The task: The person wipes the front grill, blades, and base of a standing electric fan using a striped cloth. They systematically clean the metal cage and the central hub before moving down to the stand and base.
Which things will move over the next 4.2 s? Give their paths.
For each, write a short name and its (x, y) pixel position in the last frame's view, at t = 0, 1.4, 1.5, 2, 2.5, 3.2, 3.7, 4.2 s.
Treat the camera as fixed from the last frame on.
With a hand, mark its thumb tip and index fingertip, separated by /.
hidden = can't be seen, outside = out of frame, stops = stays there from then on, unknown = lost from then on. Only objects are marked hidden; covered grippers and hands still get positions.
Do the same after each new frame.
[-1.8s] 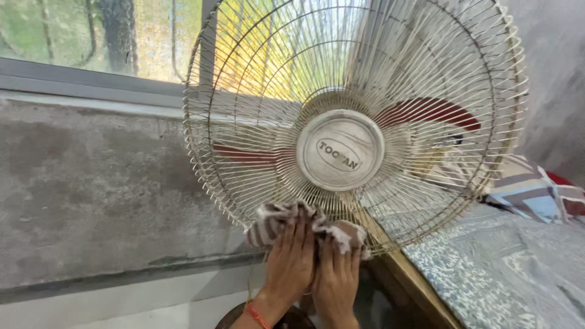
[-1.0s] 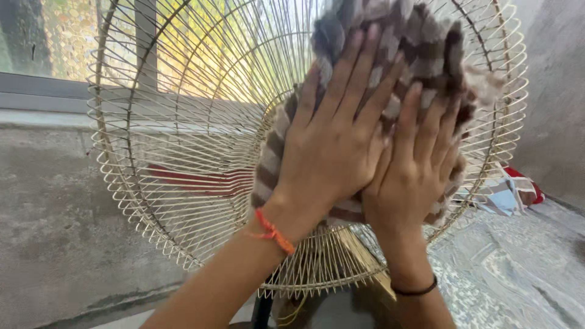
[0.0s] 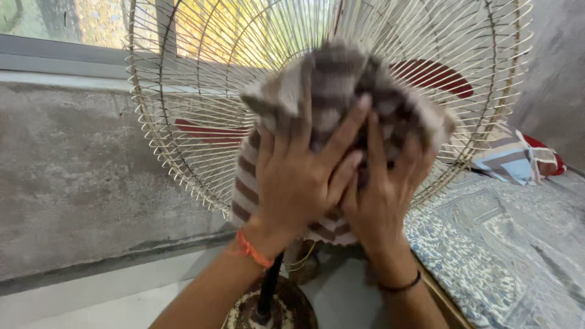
brown and white striped cloth: (336, 137) outside outside outside outside outside outside outside
left hand: (358, 154)/(360, 108) outside outside outside (244, 19)/outside outside outside outside
right hand: (359, 154)/(374, 119) outside outside outside (267, 32)/outside outside outside outside

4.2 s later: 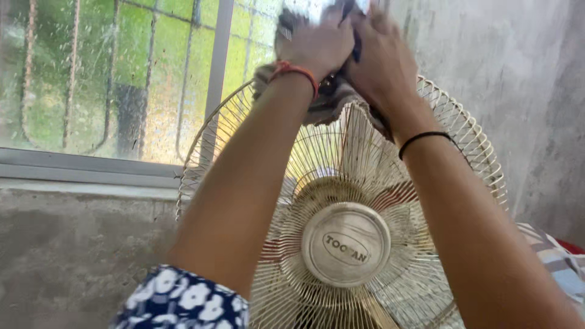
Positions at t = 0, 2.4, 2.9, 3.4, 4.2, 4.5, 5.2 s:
brown and white striped cloth: (327, 69) (333, 131) (329, 69) (335, 113) (458, 139) (442, 148) (428, 233)
left hand: (348, 20)/(333, 27) (323, 104)/(321, 89) (358, 21)/(350, 31) (346, 54)/(336, 61) (464, 104)/(462, 56) (470, 109)/(458, 77) (422, 256)/(412, 212)
right hand: (346, 39)/(353, 26) (342, 112)/(339, 86) (377, 46)/(373, 37) (365, 68)/(365, 53) (490, 104)/(495, 66) (482, 111)/(476, 93) (431, 275)/(450, 236)

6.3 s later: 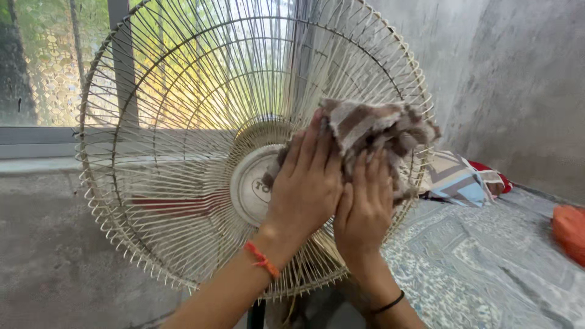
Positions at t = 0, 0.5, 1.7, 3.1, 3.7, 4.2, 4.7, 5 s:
brown and white striped cloth: (358, 151) (360, 16) (211, 10) (144, 89) (143, 102) (203, 252) (277, 142) (273, 176)
left hand: (345, 170)/(334, 125) (376, 11)/outside outside (151, 112)/(99, 71) (139, 145)/(117, 105) (209, 282)/(198, 253) (253, 156)/(243, 116) (248, 190)/(235, 153)
right hand: (350, 183)/(363, 151) (341, 55)/(373, 0) (218, 1)/outside (158, 116)/(158, 74) (146, 139)/(147, 96) (221, 278)/(216, 251) (261, 158)/(270, 110) (256, 187)/(264, 150)

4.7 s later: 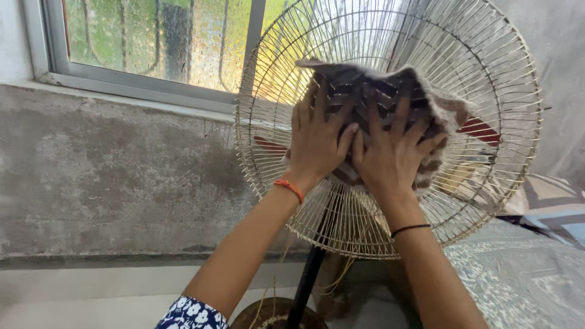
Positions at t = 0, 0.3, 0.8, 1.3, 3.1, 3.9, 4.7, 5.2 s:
brown and white striped cloth: (370, 123) (360, 150) (336, 210) (314, 284) (317, 290) (322, 275) outside (328, 256)
left hand: (350, 131)/(350, 101) (339, 158)/(335, 128) (321, 228)/(321, 216) (311, 288)/(313, 274) (316, 305)/(314, 292) (331, 251)/(330, 241) (302, 326)/(297, 319) (331, 268)/(325, 252)
right hand: (356, 133)/(371, 99) (345, 156)/(357, 129) (327, 225)/(336, 220) (323, 303)/(323, 285) (314, 300)/(329, 294) (336, 241)/(342, 244) outside/(316, 313) (322, 268)/(341, 260)

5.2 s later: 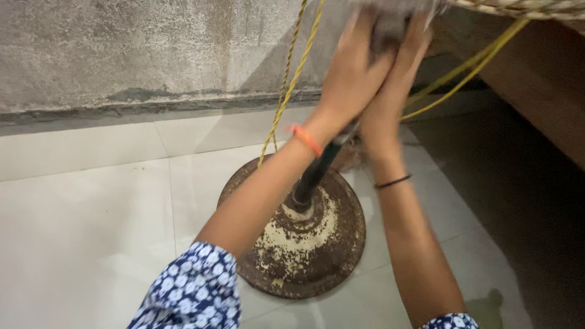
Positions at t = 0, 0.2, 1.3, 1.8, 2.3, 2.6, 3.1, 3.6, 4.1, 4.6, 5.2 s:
brown and white striped cloth: (391, 23) (332, 156) (321, 219) (316, 221) (319, 223) (308, 250) (305, 227) (335, 231) (284, 244) (263, 209) (269, 259)
left hand: (395, 48)/(381, 18) (339, 170)/(324, 149) (307, 210)/(297, 184) (309, 232)/(298, 211) (326, 202)/(329, 198) (314, 198)/(320, 200) (306, 244)/(302, 216) (347, 253)/(339, 227) (286, 265)/(283, 242) (252, 204)/(252, 190) (269, 265)/(259, 243)
right hand: (374, 53)/(420, 26) (308, 170)/(342, 147) (318, 231)/(326, 204) (306, 228)/(320, 209) (325, 216)/(333, 188) (339, 257)/(337, 256) (311, 250)/(322, 224) (345, 213)/(352, 201) (286, 262)/(287, 236) (255, 209)/(265, 189) (271, 269)/(266, 246)

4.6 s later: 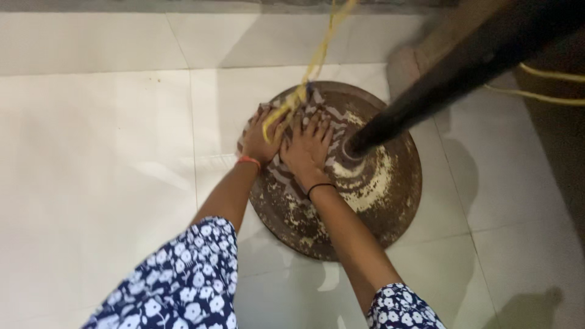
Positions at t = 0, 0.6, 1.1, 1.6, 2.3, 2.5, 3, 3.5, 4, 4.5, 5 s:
brown and white striped cloth: (294, 139) (292, 201) (341, 198) (383, 182) (389, 163) (348, 193) (282, 134) (266, 144) (314, 226) (359, 165) (383, 156)
left hand: (281, 130)/(283, 112) (291, 206)/(284, 179) (350, 209)/(354, 183) (387, 185)/(384, 159) (391, 187)/(390, 153) (350, 224)/(350, 189) (297, 129)/(295, 108) (265, 134)/(263, 119) (335, 241)/(325, 206) (373, 175)/(377, 153) (398, 164)/(397, 139)
right hand: (285, 138)/(301, 114) (293, 213)/(292, 185) (346, 205)/(356, 187) (390, 183)/(395, 164) (377, 187)/(395, 166) (341, 226)/(351, 203) (285, 146)/(299, 115) (266, 159)/(269, 129) (321, 241)/(326, 214) (349, 181)/(372, 168) (385, 163)/(396, 149)

